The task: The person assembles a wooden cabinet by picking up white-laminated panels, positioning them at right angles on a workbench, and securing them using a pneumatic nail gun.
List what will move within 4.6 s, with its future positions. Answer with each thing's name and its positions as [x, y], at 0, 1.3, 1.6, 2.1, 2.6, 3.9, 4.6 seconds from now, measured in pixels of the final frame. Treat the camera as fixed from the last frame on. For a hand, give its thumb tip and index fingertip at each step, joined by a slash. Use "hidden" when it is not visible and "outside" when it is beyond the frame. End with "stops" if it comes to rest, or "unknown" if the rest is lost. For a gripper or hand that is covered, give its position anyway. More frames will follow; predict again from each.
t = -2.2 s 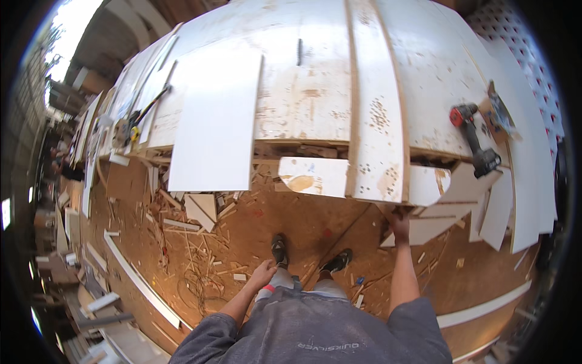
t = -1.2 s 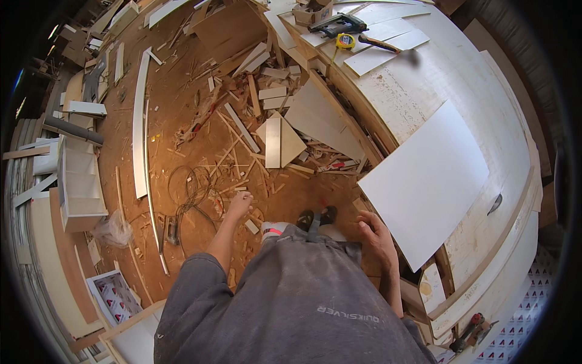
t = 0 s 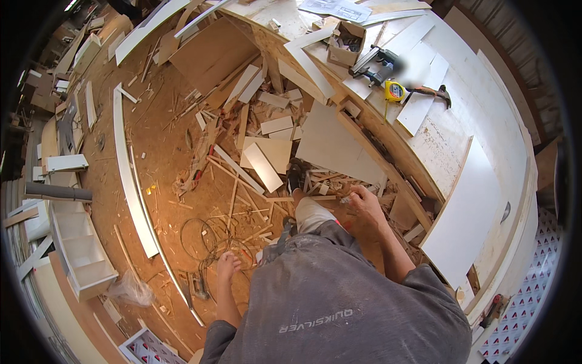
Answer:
small white laminated panel: [468, 214] [468, 214] [468, 214] [468, 214] [468, 214] [468, 214] [454, 243]
orange and black claw hammer: [429, 92] [429, 92] [430, 84] [414, 69] [390, 58] [397, 57] [397, 57]
blue pneumatic stapler: [377, 66] [377, 66] [377, 66] [352, 50] [339, 47] [354, 49] [354, 49]
small open cardboard box of nails: [346, 44] [348, 43] [342, 41] [312, 33] [299, 33] [319, 28] [327, 31]
short white laminate strip: [424, 96] [424, 96] [427, 82] [409, 72] [387, 62] [402, 65] [402, 65]
long white laminate strip: [409, 77] [409, 77] [409, 77] [396, 51] [377, 46] [393, 49] [393, 49]
left hand: [231, 252]/[232, 250] [333, 43]/[326, 38] [323, 41]/[320, 38] [295, 31]/[293, 28] [288, 32]/[287, 29] [310, 47]/[302, 38] [409, 156]/[411, 147]
right hand: [354, 193]/[352, 189] [422, 97]/[434, 97] [413, 98]/[429, 91] [390, 76]/[406, 70] [372, 64]/[385, 58] [427, 218]/[428, 219] [417, 271]/[414, 268]

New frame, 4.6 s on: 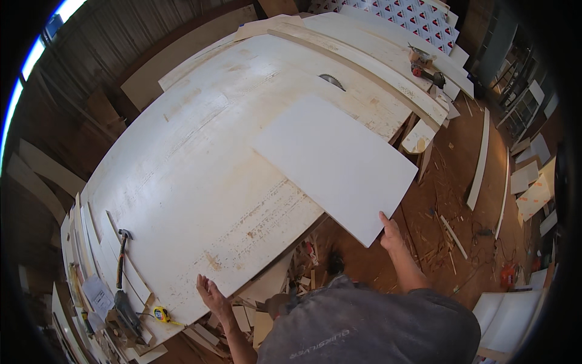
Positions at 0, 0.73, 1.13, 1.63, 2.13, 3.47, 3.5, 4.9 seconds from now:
small white laminated panel: [335, 164] [346, 198] [245, 244] [219, 250] stops
long white laminated plywood panel: hidden [433, 53] [433, 53] [433, 53] [433, 53] [433, 53] [433, 53] [475, 38]
left hand: [209, 282]/[200, 274] [331, 237]/[332, 232] [226, 303]/[233, 292] [252, 278]/[236, 278] [367, 168]/[351, 157] [465, 89]/[459, 91] [465, 88]/[460, 91] [466, 47]/[465, 50]
right hand: [379, 212]/[375, 210] [374, 235]/[363, 232] [321, 287]/[320, 285] [437, 282]/[436, 287] [455, 272]/[452, 274] [485, 99]/[479, 103] [483, 96]/[478, 100] [516, 63]/[517, 62]

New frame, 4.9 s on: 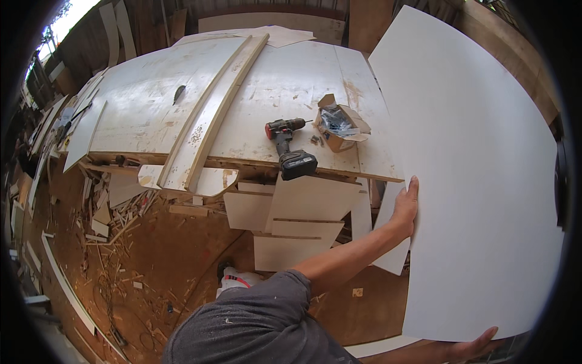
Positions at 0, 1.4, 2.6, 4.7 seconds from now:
small white laminated panel: [84, 135] [84, 135] [84, 135] [60, 138]
long white laminated plywood panel: [473, 182] [129, 98] [69, 139] [75, 83]
left hand: [411, 175]/[416, 185] [98, 133]/[104, 137] [44, 172]/[46, 169] [53, 164]/[54, 171]
right hand: [495, 320]/[509, 315] [78, 144]/[94, 119] [66, 118]/[60, 109] [44, 70]/[49, 64]

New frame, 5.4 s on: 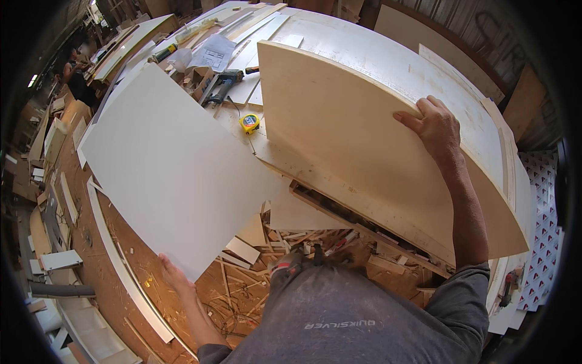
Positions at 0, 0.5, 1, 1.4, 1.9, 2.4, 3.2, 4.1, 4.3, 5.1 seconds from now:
small white laminated panel: [173, 168] [177, 102] [267, 15] outside [390, 6] [553, 151] [515, 195] [519, 193] [520, 192] [494, 216]
long white laminated plywood panel: [373, 155] [375, 171] [393, 180] [385, 179] [382, 180] [387, 186] [397, 204] [400, 197] [403, 200] [387, 202]
left hand: [159, 254]/[166, 248] [171, 208]/[179, 191] [184, 118]/[199, 107] [212, 17]/[225, 22] [254, 34]/[259, 44] [393, 121]/[376, 93] [475, 208]/[487, 192] [481, 199]/[486, 180] [489, 219]/[502, 196] [500, 234]/[515, 212]
right hand: [397, 115]/[421, 120] [401, 97]/[392, 95] [473, 91]/[431, 75] [479, 108]/[455, 88] [510, 134]/[490, 108] unknown

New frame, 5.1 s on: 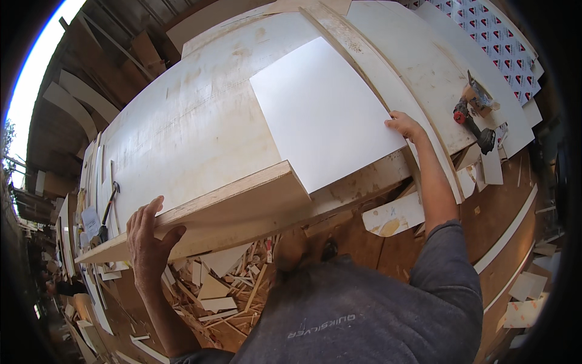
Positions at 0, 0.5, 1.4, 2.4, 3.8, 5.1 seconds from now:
small white laminated panel: [323, 114] [320, 116] [349, 136] stops
long white laminated plywood panel: [218, 218] [220, 217] [222, 171] [174, 204] stops
left hand: [175, 233]/[160, 198] [179, 227]/[158, 187] [208, 239]/[178, 187] [367, 204]/[379, 168] [349, 362]/[355, 360] outside
right hand: [385, 122]/[385, 118] [392, 123]/[396, 117] [396, 284]/[404, 279] [394, 327]/[391, 330] [341, 275]/[341, 271] outside

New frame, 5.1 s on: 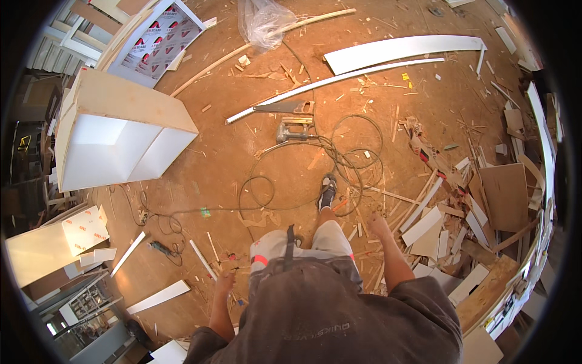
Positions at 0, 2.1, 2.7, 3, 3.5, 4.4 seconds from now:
grey pneumatic nail gun with hose: [294, 131] [353, 167] [329, 306] [273, 333] [259, 347] outside
left hand: [233, 272]/[234, 275] [247, 202]/[244, 193] [303, 146]/[301, 143] [353, 201]/[351, 200] [366, 347]/[369, 342] outside
right hand: [367, 222]/[369, 219] [337, 175]/[342, 172] [315, 297]/[316, 301] [272, 321]/[267, 319] [262, 338]/[259, 334] outside

